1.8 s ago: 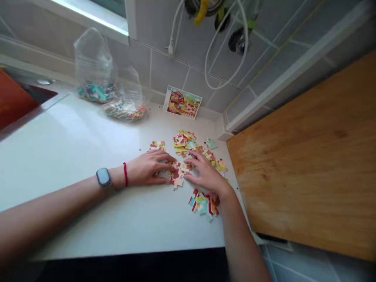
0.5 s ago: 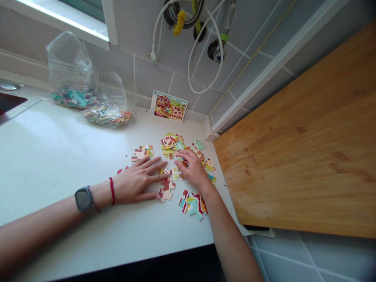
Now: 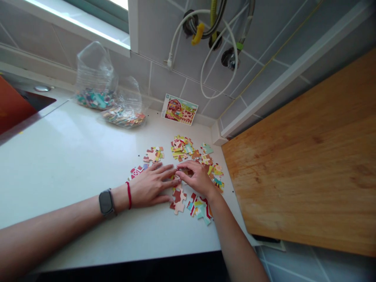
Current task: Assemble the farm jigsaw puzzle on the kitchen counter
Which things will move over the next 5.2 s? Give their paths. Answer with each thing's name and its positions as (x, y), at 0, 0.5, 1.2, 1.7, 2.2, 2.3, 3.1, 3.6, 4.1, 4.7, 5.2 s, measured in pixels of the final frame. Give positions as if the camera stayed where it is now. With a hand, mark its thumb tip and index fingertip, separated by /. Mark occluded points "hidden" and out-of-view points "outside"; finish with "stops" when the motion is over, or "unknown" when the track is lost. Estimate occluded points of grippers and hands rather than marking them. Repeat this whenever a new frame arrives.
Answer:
red barn roof puzzle piece with white window: (136, 172) (136, 172) (136, 172) (140, 173) (141, 169) (139, 169) (137, 164) (139, 162) (139, 159) (143, 157) (144, 160)
mint puzzle piece with red roof stripe: hidden (149, 180) (154, 174) (166, 163) (164, 166) (164, 166) (161, 171) (163, 171) (166, 171) hidden hidden
left hand: (173, 201)/(181, 183) (152, 144)/(152, 145) (145, 149)/(148, 149) (151, 181)/(141, 166) (143, 170)/(148, 170) (138, 163)/(147, 165) (140, 159)/(142, 154) (141, 155)/(139, 152) (140, 160)/(142, 157) (139, 169)/(142, 167) (132, 163)/(145, 162)
right hand: (176, 172)/(175, 168) (181, 167)/(177, 165) (142, 185)/(143, 168) (156, 167)/(158, 155) (155, 175)/(148, 170) (156, 174)/(151, 168) (149, 170)/(152, 169) (154, 165)/(160, 166) (155, 169)/(157, 169) (151, 179)/(145, 174) (147, 181)/(142, 174)

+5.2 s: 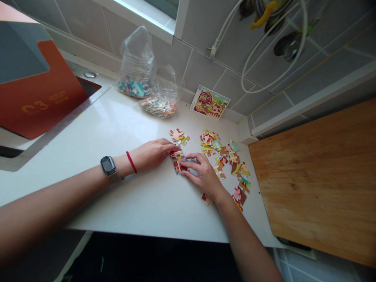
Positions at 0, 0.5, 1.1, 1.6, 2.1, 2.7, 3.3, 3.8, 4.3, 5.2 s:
red barn roof puzzle piece with white window: (175, 150) (176, 150) (176, 154) (179, 155) (183, 159) stops
purple and orange barn door puzzle piece: (179, 162) (179, 163) (179, 164) (175, 168) (180, 173) stops
left hand: (169, 153)/(180, 153) (171, 154)/(179, 154) (176, 160)/(182, 152) (176, 152)/(181, 144) (167, 139)/(170, 140) (170, 175)/(178, 151) (176, 164)/(180, 151) (175, 158)/(178, 150) (174, 152)/(178, 144) (173, 148)/(180, 131)
right hand: (182, 172)/(178, 165) (183, 169)/(177, 164) (183, 174)/(175, 168) (185, 170)/(179, 163) (195, 159)/(191, 158) stops

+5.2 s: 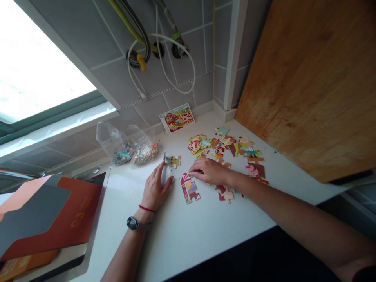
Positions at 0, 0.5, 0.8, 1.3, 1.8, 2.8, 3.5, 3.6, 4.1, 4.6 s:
yellow-green puzzle piece: (176, 162) (176, 162) (176, 162) (178, 160) (187, 153) (184, 154) stops
red and orange barn window puzzle piece: hidden hidden hidden hidden hidden hidden (207, 136) (200, 151) (194, 174) (194, 175)
left hand: (171, 177)/(166, 161) (168, 174)/(166, 165) (175, 178)/(176, 169) (177, 179)/(177, 169) (188, 164)/(188, 159) (178, 159)/(183, 154) (191, 194)/(193, 186) (191, 193)/(194, 186) (189, 193)/(190, 187) (189, 193)/(193, 183)
right hand: (190, 174)/(188, 175) (190, 174)/(188, 176) (190, 174)/(188, 175) (191, 174)/(188, 175) (190, 174)/(188, 175) (199, 142)/(195, 134) (205, 132)/(209, 130) (199, 146)/(201, 143) (194, 170)/(193, 170) (194, 170)/(194, 170)

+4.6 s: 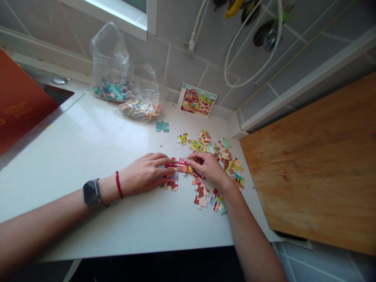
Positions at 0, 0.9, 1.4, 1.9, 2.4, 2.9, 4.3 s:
red and orange barn window puzzle piece: (183, 165) (188, 159) (189, 159) (188, 159) (183, 159) (183, 162) (200, 150)
left hand: (170, 180)/(178, 172) (170, 179)/(176, 173) (171, 180)/(174, 173) (172, 181)/(172, 170) (170, 180)/(170, 172) stops
right hand: (186, 161)/(185, 161) (192, 154)/(190, 152) (193, 154)/(191, 151) (193, 154)/(192, 152) (189, 153)/(189, 152) (190, 156)/(187, 156) (196, 176)/(197, 165)

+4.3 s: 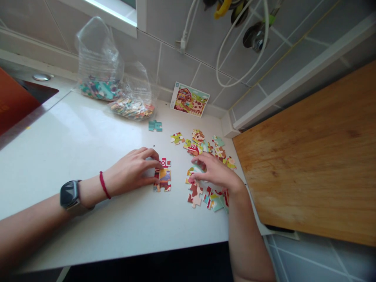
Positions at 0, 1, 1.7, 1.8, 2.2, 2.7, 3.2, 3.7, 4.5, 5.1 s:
red and orange barn window puzzle piece: (193, 150) (193, 150) (193, 150) (193, 150) (193, 150) (193, 150) (193, 150) (193, 150) (193, 151) (178, 160)
mint puzzle piece with red roof stripe: (197, 169) (166, 160) (167, 160) (168, 161) (167, 160) (168, 160) (178, 158) stops
left hand: (162, 179)/(162, 172) (164, 191)/(165, 156) (164, 191)/(165, 162) (164, 191)/(165, 163) (163, 191)/(163, 168) (162, 194)/(165, 167) (160, 207)/(175, 165) (160, 190)/(171, 164) (163, 172)/(170, 161) (164, 163)/(170, 157)
right hand: (190, 175)/(191, 164) (168, 157)/(162, 150) (170, 162)/(167, 154) (170, 165)/(167, 157) (169, 166)/(165, 161) (174, 160)/(167, 155) (212, 139)/(207, 136) (228, 137)/(224, 135) (188, 156)/(192, 144) (178, 157)/(176, 154)

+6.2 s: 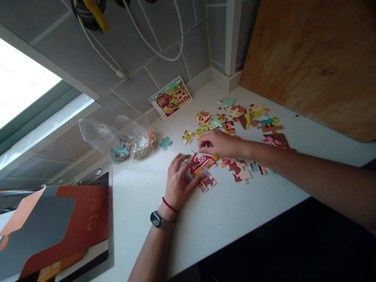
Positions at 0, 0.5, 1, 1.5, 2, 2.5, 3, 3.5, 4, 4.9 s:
red and orange barn window puzzle piece: (204, 161) (205, 160) (212, 167) (211, 166) (209, 148) (218, 142) stops
yellow and orange puzzle piece: hidden hidden hidden hidden hidden hidden hidden (226, 117) (221, 104) (226, 114)
left hand: (201, 174)/(198, 163) (202, 175)/(201, 165) (202, 176)/(200, 165) (203, 176)/(200, 164) (193, 170)/(199, 165) (196, 171)/(199, 165) (198, 174)/(201, 166) (200, 177)/(205, 170) (199, 176)/(204, 170) (199, 177)/(204, 173)
right hand: (199, 151)/(200, 153) (208, 167)/(200, 158) (209, 162)/(206, 164) (207, 158)/(205, 160) (206, 139)/(203, 139) (212, 126)/(210, 120) (223, 126)/(227, 103) (220, 126)/(222, 118) (222, 105)/(224, 101) (229, 103)/(227, 95)

